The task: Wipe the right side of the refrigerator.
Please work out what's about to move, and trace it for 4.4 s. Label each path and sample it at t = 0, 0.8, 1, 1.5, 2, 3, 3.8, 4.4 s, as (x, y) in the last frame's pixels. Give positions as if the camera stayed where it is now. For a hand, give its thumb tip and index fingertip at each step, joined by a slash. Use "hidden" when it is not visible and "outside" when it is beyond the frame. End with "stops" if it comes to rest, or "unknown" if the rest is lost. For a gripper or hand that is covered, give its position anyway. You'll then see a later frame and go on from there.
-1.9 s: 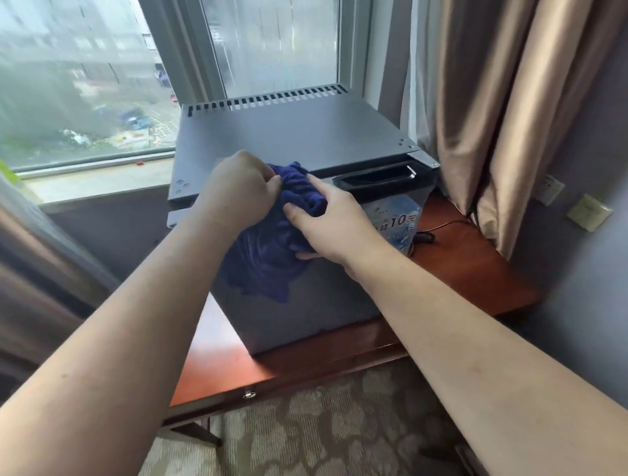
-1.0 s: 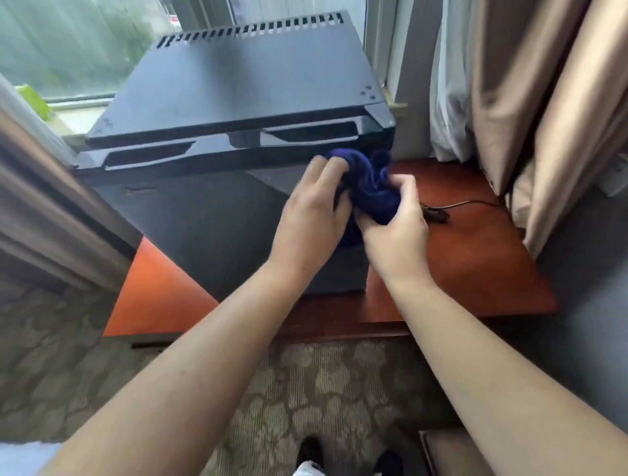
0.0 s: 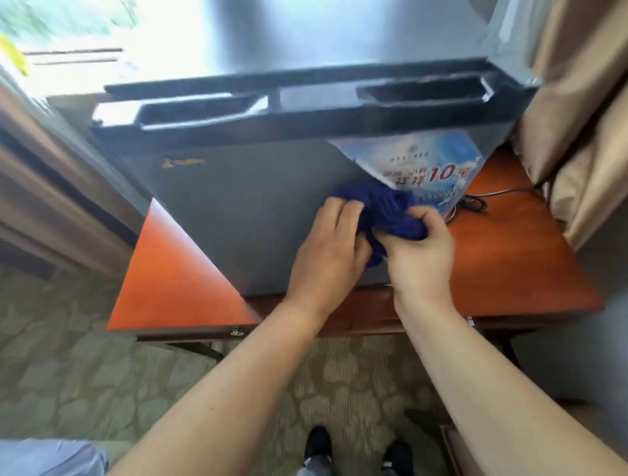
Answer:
blue cleaning cloth: (380, 214) (299, 251) (295, 273) (314, 283) (255, 273) (257, 282) (179, 220) (240, 297)
left hand: (357, 237)/(359, 209) (282, 267)/(278, 255) (302, 307)/(276, 256) (311, 274)/(308, 269) (236, 257)/(220, 251) (251, 290)/(243, 276) (172, 226)/(147, 213) (235, 304)/(229, 289)
right hand: (372, 227)/(393, 216) (295, 260)/(308, 255) (306, 270)/(308, 267) (336, 274)/(343, 268) (272, 254)/(273, 266) (270, 269)/(271, 278) (197, 200)/(210, 228) (244, 282)/(256, 296)

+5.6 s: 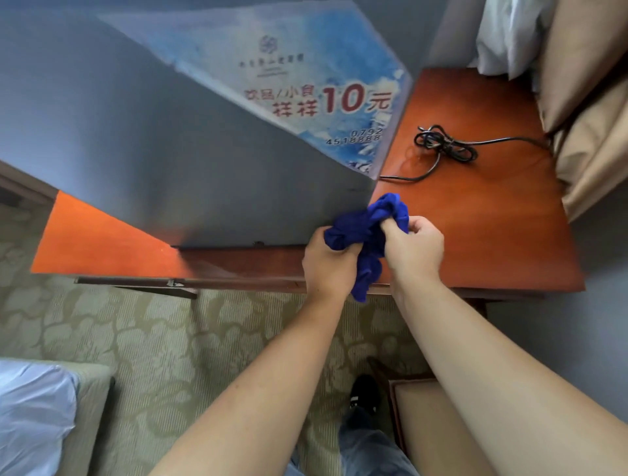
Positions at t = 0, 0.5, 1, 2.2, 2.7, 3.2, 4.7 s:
blue cleaning cloth: (367, 236) (237, 204) outside outside outside outside outside
left hand: (357, 240)/(347, 235) (213, 198)/(201, 187) outside outside outside outside outside
right hand: (384, 213)/(392, 229) (254, 173)/(262, 199) outside outside unknown

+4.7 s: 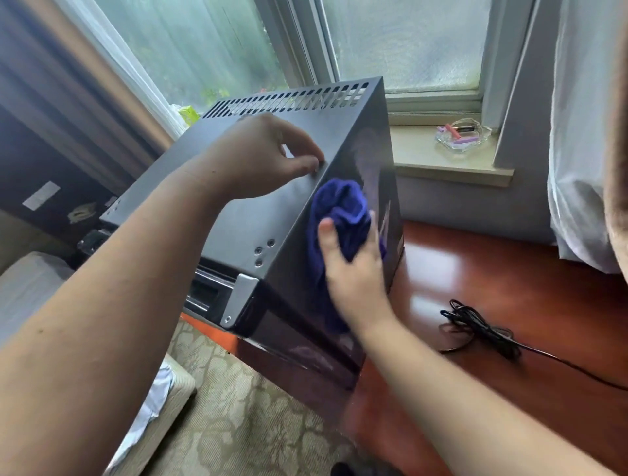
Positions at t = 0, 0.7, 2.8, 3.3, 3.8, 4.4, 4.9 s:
blue cleaning cloth: (339, 236) (377, 172) (279, 349) (335, 361) (362, 366) (362, 379) (331, 348)
left hand: (314, 159)/(324, 163) (372, 138)/(396, 121) (304, 304)/(303, 302) unknown
right hand: (318, 233)/(344, 212) (362, 137)/(382, 134) (262, 317)/(305, 291) unknown

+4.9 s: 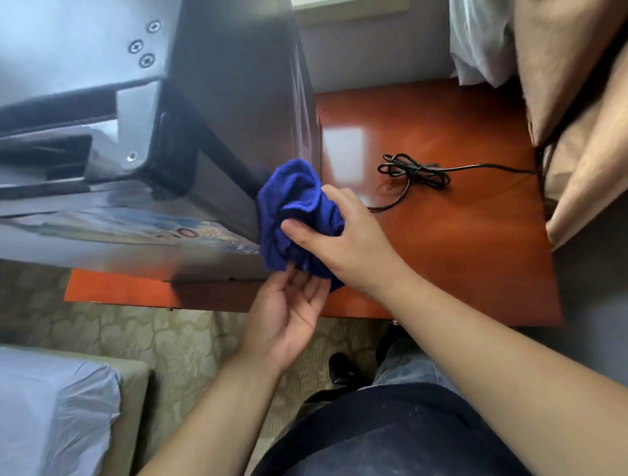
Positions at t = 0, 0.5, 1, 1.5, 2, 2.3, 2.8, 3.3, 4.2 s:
blue cleaning cloth: (296, 218) (314, 257) (272, 191) (314, 229) (320, 202) (285, 72) (318, 179) (310, 110) (323, 198)
left hand: (298, 263)/(307, 256) (311, 283)/(318, 278) (275, 249)/(287, 236) (325, 258)/(333, 245) (328, 225)/(332, 221) (294, 118)/(304, 108) (334, 197)/(333, 195) (321, 133)/(321, 125) (335, 216)/(334, 213)
right hand: (284, 231)/(303, 222) (305, 250)/(316, 240) (255, 205)/(285, 194) (315, 239)/(313, 226) (319, 194)/(321, 199) (271, 48)/(284, 62) (312, 172)/(310, 180) (302, 96)/(299, 104) (323, 199)/(318, 197)

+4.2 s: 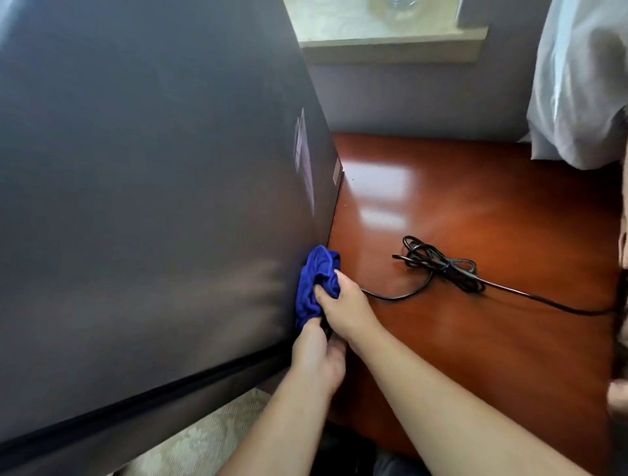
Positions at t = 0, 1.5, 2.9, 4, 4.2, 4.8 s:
blue cleaning cloth: (317, 283) outside (327, 110) (42, 98) (211, 278) (132, 67)
left hand: (325, 310)/(329, 299) (294, 86)/(312, 60) (331, 174)/(348, 157) (125, 398)/(142, 222) (246, 431)/(236, 326) (201, 243)/(188, 196)
right hand: (315, 287)/(311, 279) outside (321, 116)/(317, 120) (80, 107)/(90, 78) (218, 262)/(203, 266) (149, 60)/(143, 77)

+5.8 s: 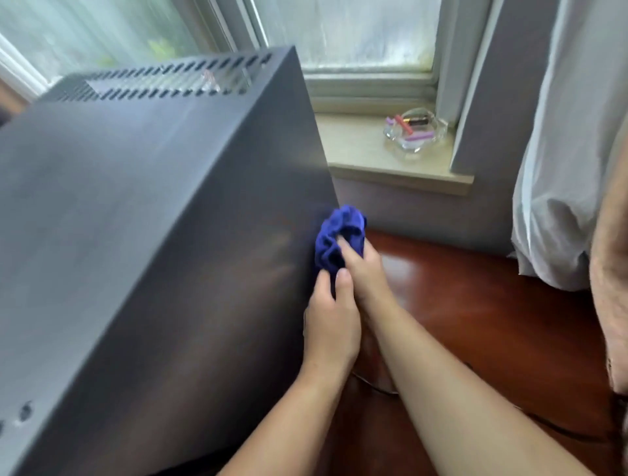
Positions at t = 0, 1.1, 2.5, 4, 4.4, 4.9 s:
blue cleaning cloth: (339, 239) (336, 314) outside (341, 279) (342, 270) (280, 127)
left hand: (342, 265)/(349, 265) (334, 344)/(339, 340) outside (341, 321)/(337, 301) (348, 307)/(350, 287) (285, 224)/(317, 211)
right hand: (335, 240)/(331, 239) (327, 317)/(323, 314) (177, 436)/(180, 430) (335, 281)/(334, 277) (334, 269)/(330, 267) (272, 137)/(277, 135)

